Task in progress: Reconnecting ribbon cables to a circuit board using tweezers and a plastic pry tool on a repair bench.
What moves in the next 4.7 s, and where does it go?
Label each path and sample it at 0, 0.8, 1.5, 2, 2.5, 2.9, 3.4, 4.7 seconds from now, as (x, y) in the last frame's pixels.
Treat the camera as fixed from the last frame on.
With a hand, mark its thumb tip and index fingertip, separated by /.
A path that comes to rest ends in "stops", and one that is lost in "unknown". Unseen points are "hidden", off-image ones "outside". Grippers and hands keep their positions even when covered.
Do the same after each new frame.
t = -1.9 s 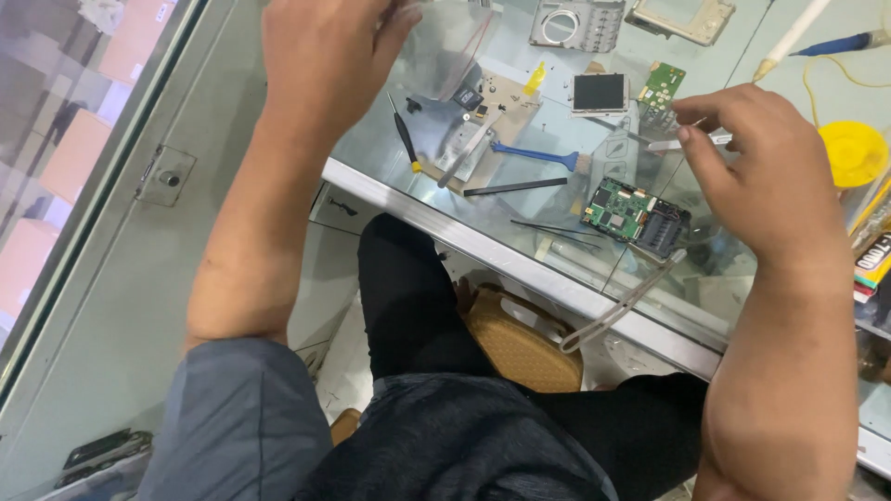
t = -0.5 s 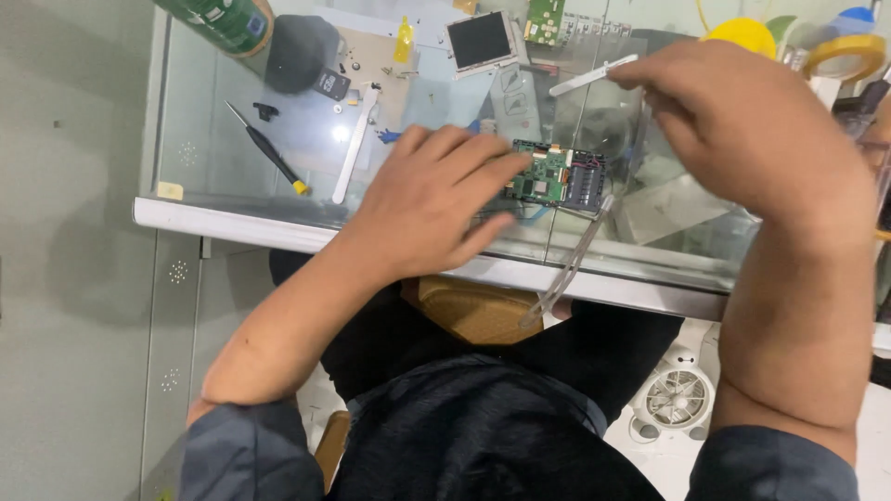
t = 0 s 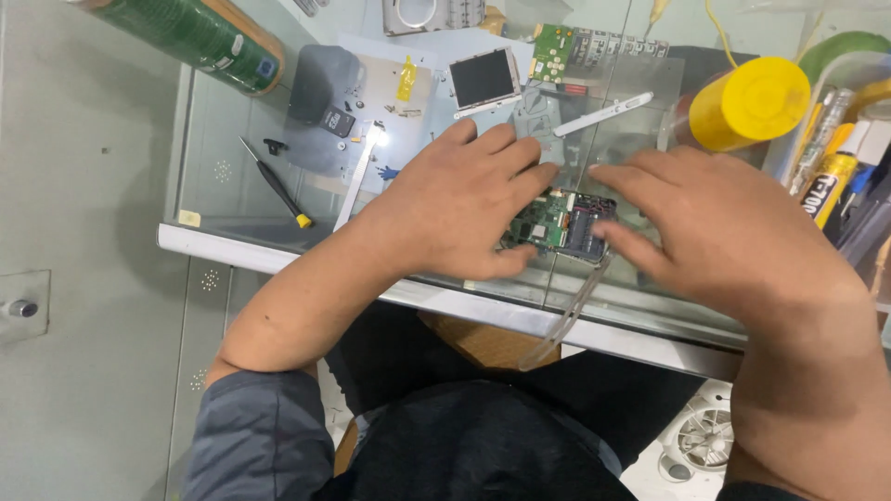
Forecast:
opened camera body with circuit board and wrist strap: (564, 223) (569, 216) (564, 229) (574, 232) (578, 235) (577, 228) (590, 213) (572, 226)
left hand: (529, 256)/(542, 169) (510, 235)/(530, 175) (508, 251)/(513, 200) (541, 256)/(544, 206) (552, 244)/(552, 209) (552, 241)/(554, 211) (562, 196)/(566, 182) (541, 193)/(531, 193)
right hand: (597, 237)/(595, 168) (599, 240)/(598, 190) (601, 273)/(617, 226) (605, 275)/(628, 235) (602, 273)/(635, 237) (606, 258)/(629, 223) (611, 220)/(622, 184) (589, 237)/(576, 185)

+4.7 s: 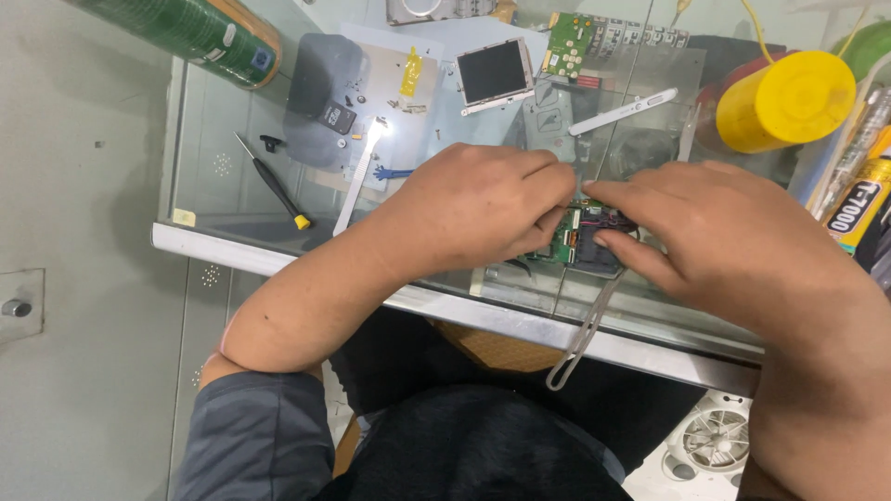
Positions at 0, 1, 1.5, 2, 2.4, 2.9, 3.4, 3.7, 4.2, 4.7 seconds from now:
opened camera body with circuit board and wrist strap: (585, 234) (568, 237) (585, 239) (583, 250) (583, 251) (562, 235) (561, 241) (562, 241) (559, 248) (589, 233)
left hand: (552, 198)/(542, 199) (534, 209)/(539, 213) (538, 212)/(538, 218) (536, 231)/(535, 233) (534, 229)/(533, 233) (533, 206)/(535, 208) (532, 202)/(532, 208) (533, 205)/(532, 211) (535, 215)/(534, 224) (544, 207)/(543, 202)
right hand: (603, 246)/(590, 188) (606, 251)/(596, 197) (624, 262)/(641, 225) (630, 272)/(654, 252) (623, 272)/(651, 252) (607, 249)/(603, 199) (611, 250)/(600, 193) (609, 250)/(599, 193) (605, 259)/(598, 203) (600, 249)/(612, 210)

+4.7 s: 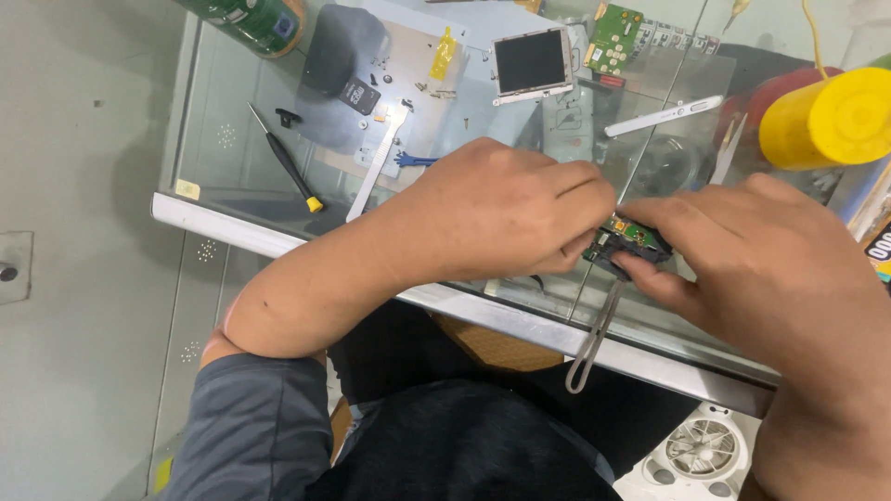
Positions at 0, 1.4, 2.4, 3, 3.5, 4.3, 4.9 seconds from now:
left hand: (576, 210)/(577, 205) (586, 199)/(570, 211) (591, 203)/(588, 201) (581, 193)/(589, 197) (591, 206)/(599, 203) (600, 213)/(602, 218) (601, 216)/(602, 212)
right hand: (625, 257)/(642, 218) (620, 254)/(642, 217) (632, 247)/(650, 196) (624, 241)/(656, 197) (622, 235)/(659, 205) (617, 234)/(652, 200) (620, 232)/(653, 199)

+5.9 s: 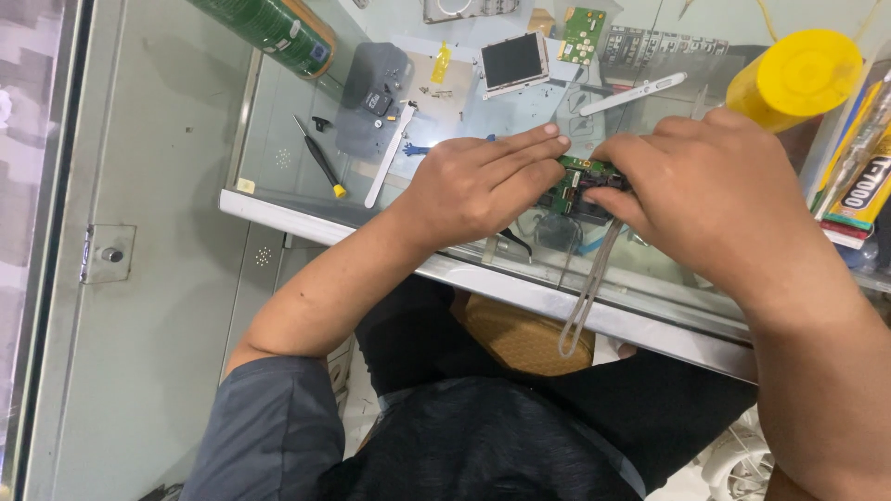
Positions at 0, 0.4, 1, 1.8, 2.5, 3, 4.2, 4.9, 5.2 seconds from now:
opened camera body with circuit board and wrist strap: (579, 185) (567, 177) (548, 190) (548, 203) (548, 203) (539, 206) (630, 168) (642, 207) (646, 189)
small green circuit board with metal card slot: (581, 36) (581, 36) (581, 36) (581, 36) (582, 35) (510, 135) (541, 193) stops
left hand: (555, 165)/(558, 170) (455, 159)/(475, 150) (393, 226)/(407, 218) (401, 143)/(399, 159) (568, 56)/outside (508, 162)/(508, 106) (431, 79)/(424, 76) (306, 41)/(346, 63) (339, 39)/(366, 66)
right hand: (593, 197)/(623, 163) (593, 193)/(616, 150) (583, 201)/(587, 159) (685, 81)/(713, 88) (574, 224)/(581, 137) (550, 237)/(548, 156) (628, 211)/(641, 108) (640, 248)/(664, 165) (653, 230)/(677, 144)

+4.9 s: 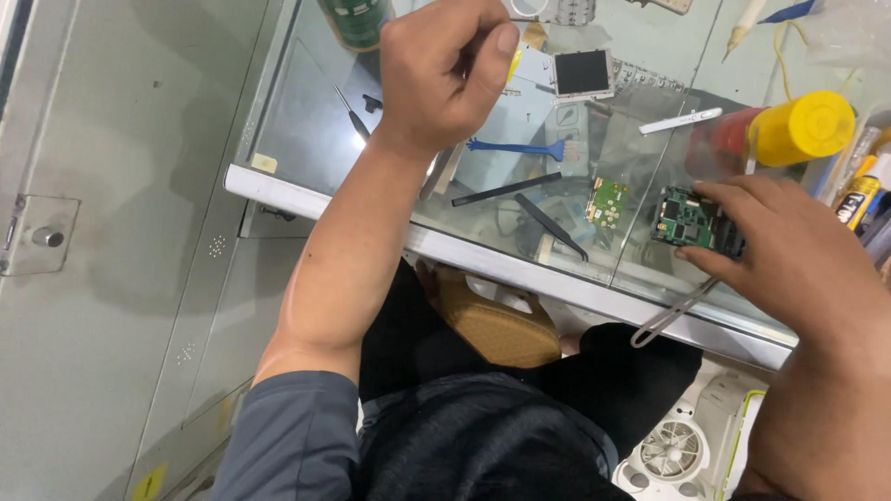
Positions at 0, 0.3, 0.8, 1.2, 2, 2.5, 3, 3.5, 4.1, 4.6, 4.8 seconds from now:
opened camera body with circuit board and wrist strap: (699, 223) (705, 207) hidden hidden (750, 170) stops
small green circuit board with metal card slot: (607, 203) (607, 203) (607, 203) (614, 205) (717, 171) (682, 158) (681, 163) (678, 167) (680, 164) (609, 202) (606, 205)
small blue brush: (521, 149) (521, 149) (521, 149) (521, 149) (521, 149) (521, 149) (521, 149) (521, 149) (521, 149) (521, 149) (546, 148)
left hand: (503, 29)/(500, 56) (523, 33)/(511, 63) (596, 170)/(584, 158) (611, 133)/(622, 130) (692, 144)/(679, 154) (659, 131)/(662, 139) (677, 145)/(677, 146) (682, 155)/(678, 154) (681, 146)/(676, 148) (561, 128)/(556, 137) (519, 154)/(520, 152)
right hand: (681, 257)/(701, 187) (693, 242)/(713, 171) (603, 240)/(634, 159) (613, 232)/(620, 172) (782, 184)/(724, 135) (667, 179)/(692, 137) (664, 179)/(685, 137) (661, 180)/(676, 140) (661, 185)/(678, 137) (611, 223)/(629, 183) (608, 228)/(625, 186)

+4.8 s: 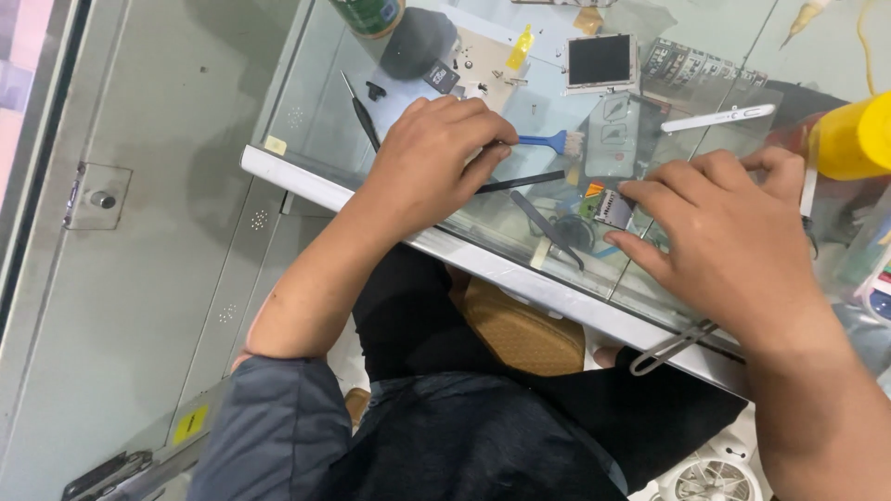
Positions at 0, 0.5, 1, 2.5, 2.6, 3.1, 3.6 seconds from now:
small blue brush: (536, 141) (547, 124) (515, 117) (670, 144) (656, 153) (648, 145) (651, 169)
green and orange spray can: (370, 14) (370, 14) (370, 14) (409, 265) (461, 311) (478, 308) (504, 312)
left hand: (505, 146)/(508, 144) (537, 120)/(531, 114) (492, 147)/(484, 122) (406, 246)/(353, 74) (475, 292)/(475, 154) (486, 277)/(530, 164) (559, 303)/(587, 204)
right hand: (609, 234)/(634, 188) (615, 226)/(640, 189) (605, 264)/(627, 194) (672, 199)/(649, 187) (648, 208)/(632, 192) (620, 245)/(624, 171) (619, 261)/(618, 172)

